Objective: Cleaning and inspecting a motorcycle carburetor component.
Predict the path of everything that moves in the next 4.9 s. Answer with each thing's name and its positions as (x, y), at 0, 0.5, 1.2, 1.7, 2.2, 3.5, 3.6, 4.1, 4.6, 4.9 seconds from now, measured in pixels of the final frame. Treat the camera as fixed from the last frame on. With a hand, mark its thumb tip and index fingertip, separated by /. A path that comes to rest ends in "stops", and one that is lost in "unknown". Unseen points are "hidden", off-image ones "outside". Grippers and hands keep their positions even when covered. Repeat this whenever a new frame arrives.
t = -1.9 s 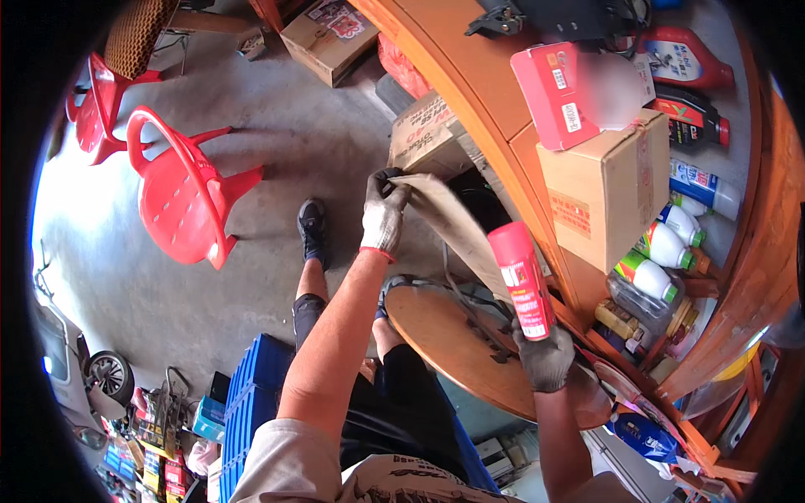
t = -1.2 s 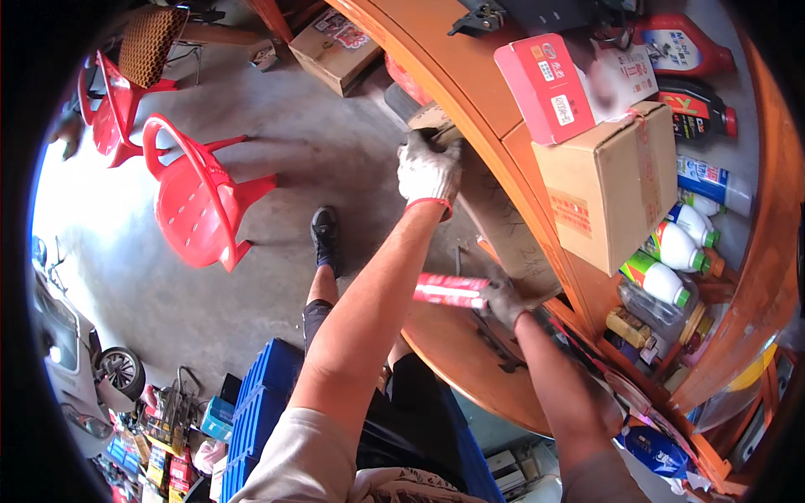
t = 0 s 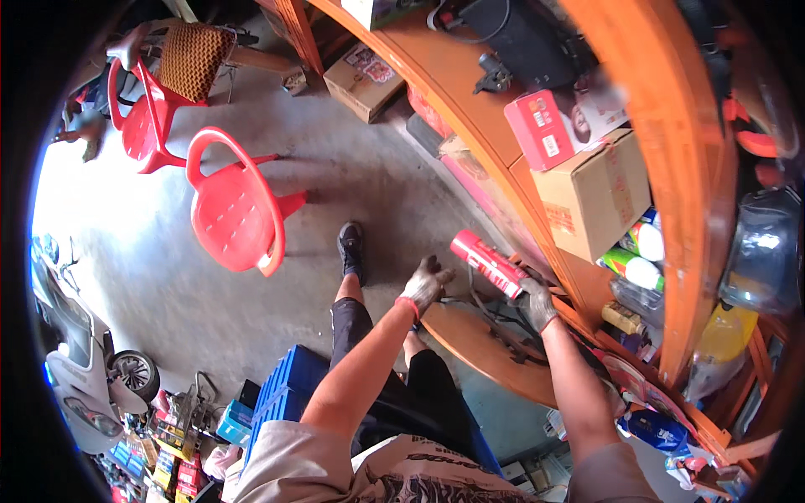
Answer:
red aerosol spray can: (492, 267) (435, 297) (350, 341) (327, 320) (323, 421) (63, 335) hidden hidden hidden hidden
red plastic spray can cap: (465, 244) (412, 257) (315, 322) (286, 308) (271, 408) (52, 307) hidden hidden hidden hidden
round wooden folding table: (497, 352) (497, 352) (507, 354) (526, 291) (518, 322) hidden hidden hidden hidden hidden
left hand: (452, 268)/(436, 257) (426, 274)/(435, 275) (327, 328)/(340, 317) (306, 308)/(318, 301) (307, 426)/(297, 394) unknown
right hand: (521, 278)/(515, 269) (467, 370)/(488, 331) (564, 391)/(568, 378) (591, 336)/(596, 321) (577, 325)/(581, 304) (50, 295)/(56, 297) unknown

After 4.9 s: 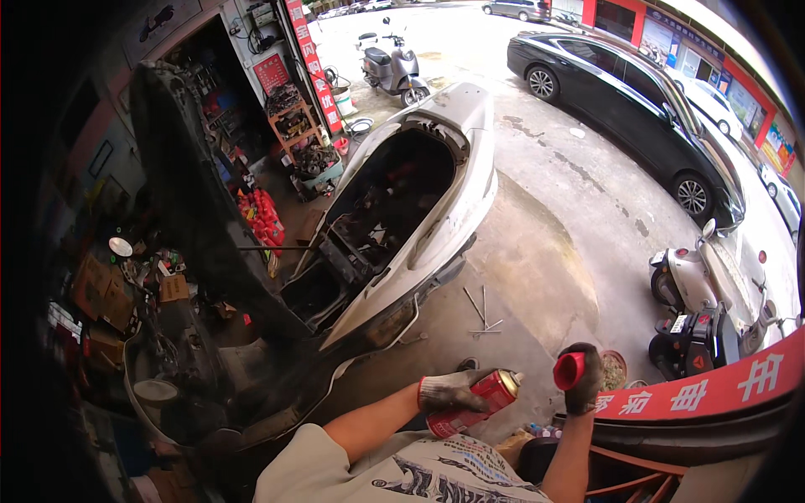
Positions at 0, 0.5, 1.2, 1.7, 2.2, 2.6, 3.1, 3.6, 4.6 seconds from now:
red aerosol spray can: (473, 404) (565, 234) (551, 152) (509, 132) (447, 144) (420, 153) (371, 159) (316, 151) (323, 136)
red plastic spray can cap: (570, 371) (626, 297) (600, 197) (557, 153) (527, 127) (511, 134) (441, 120) (411, 109) (352, 105)
left hand: (485, 403)/(509, 380) (579, 225)/(575, 220) (556, 143)/(551, 145) (510, 123)/(503, 129) (445, 135)/(439, 145) (413, 145)/(410, 157) (360, 155)/(362, 164) (311, 145)/(312, 154) (331, 132)/(329, 137)
right hand: (570, 357)/(572, 352) (641, 303)/(631, 303) (609, 197)/(601, 203) (592, 185)/(591, 195) (526, 121)/(526, 127) (506, 133)/(510, 139) (439, 124)/(443, 130) (418, 116)/(421, 123) (362, 135)/(364, 144)

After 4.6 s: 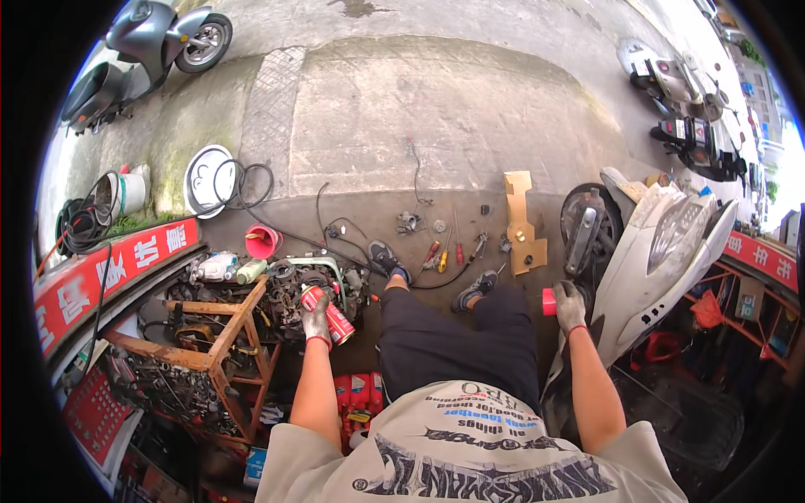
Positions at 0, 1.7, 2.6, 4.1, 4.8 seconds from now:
red aerosol spray can: (327, 316) (442, 256) (428, 218) (438, 248) (446, 250)
red plastic spray can cap: (550, 302) (492, 260) stops
thin red spray straw: hidden (439, 245) hidden (436, 233) (447, 226)
low wooden stool: (422, 340) (422, 340) (384, 331) hidden hidden
left hand: (325, 294)/(312, 294) (450, 247)/(439, 246) (435, 203)/(422, 202) (449, 213)/(445, 214) (447, 227)/(444, 220)
right hand: (559, 285)/(559, 283) (492, 261)/(506, 263) (398, 330)/(396, 331) (445, 245)/(442, 227) (453, 246)/(458, 226)

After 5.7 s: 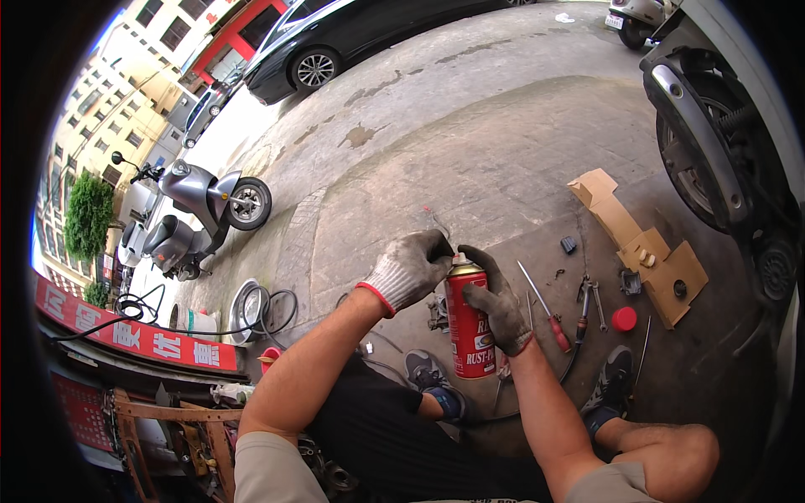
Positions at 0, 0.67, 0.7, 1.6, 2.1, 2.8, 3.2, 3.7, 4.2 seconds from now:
red aerosol spray can: (470, 319) (470, 320) (470, 320) (477, 320) (481, 321) (475, 319) (474, 323) (474, 324) (556, 246)
thin red spray straw: (445, 253) hidden hidden (438, 269) (444, 264) (442, 270) (488, 246) (531, 223) (561, 207)
left hand: (449, 261)/(443, 257) (445, 263)/(438, 256) (445, 263)/(438, 257) (445, 265)/(441, 272) (451, 265)/(445, 264) (446, 264)/(442, 267) (442, 267)/(438, 266) (446, 269)/(444, 257) (410, 250)/(412, 226)
right hand: (466, 291)/(465, 249) (452, 294)/(459, 253) (452, 294)/(459, 253) (455, 302)/(459, 255) (458, 300)/(460, 255) (454, 305)/(455, 256) (451, 305)/(451, 260) (454, 300)/(463, 261) (550, 241)/(577, 217)

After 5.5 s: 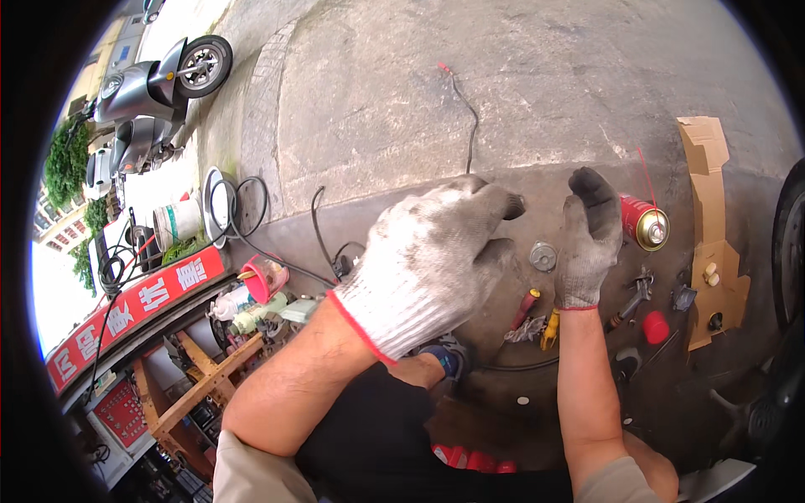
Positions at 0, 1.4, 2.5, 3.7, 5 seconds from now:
small black plastic cover: hidden (748, 403) outside hidden hidden
left hand: (496, 252)/(501, 218) outside outside outside outside
right hand: (566, 206)/(583, 180) (756, 394)/(753, 380) (324, 492)/(333, 485) (317, 434)/(320, 428) outside

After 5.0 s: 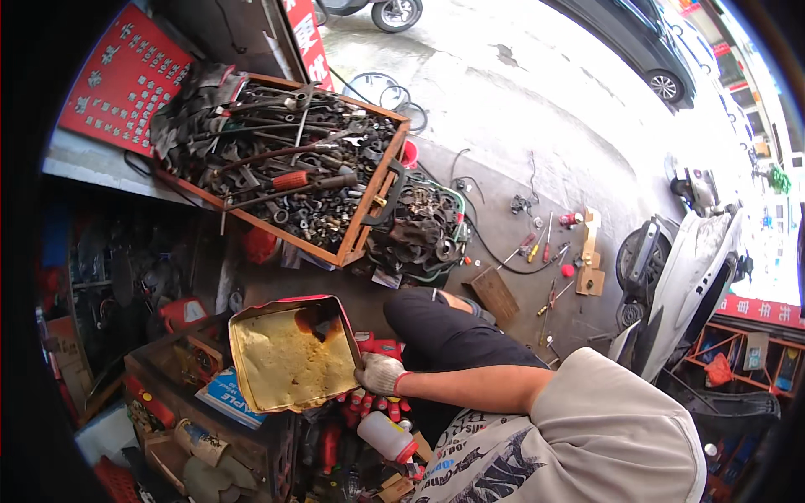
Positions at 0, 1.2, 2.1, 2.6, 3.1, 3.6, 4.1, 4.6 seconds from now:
red and gold square metal tray: (294, 355) (594, 185) (564, 174) (556, 176) (559, 181) (554, 187) stops
carburetor body with hoses: (521, 205) (521, 205) (521, 205) (521, 205) (521, 205) (521, 205) (518, 206) (502, 169)
small black plastic cover: hidden hidden (560, 206) (546, 205) (548, 209) (544, 213) stops
left hand: (388, 442)/(376, 432) (465, 306)/(459, 304) (511, 197)/(504, 194) (507, 190)/(501, 188) (504, 204)/(498, 197) (514, 211)/(508, 212) (508, 206)/(505, 209) (488, 167)/(488, 159)
right hand: (357, 370)/(365, 366) (609, 225)/(603, 231) (566, 199)/(560, 202) (553, 198)/(548, 199) (555, 202)/(550, 203) (551, 205)/(546, 208) stops

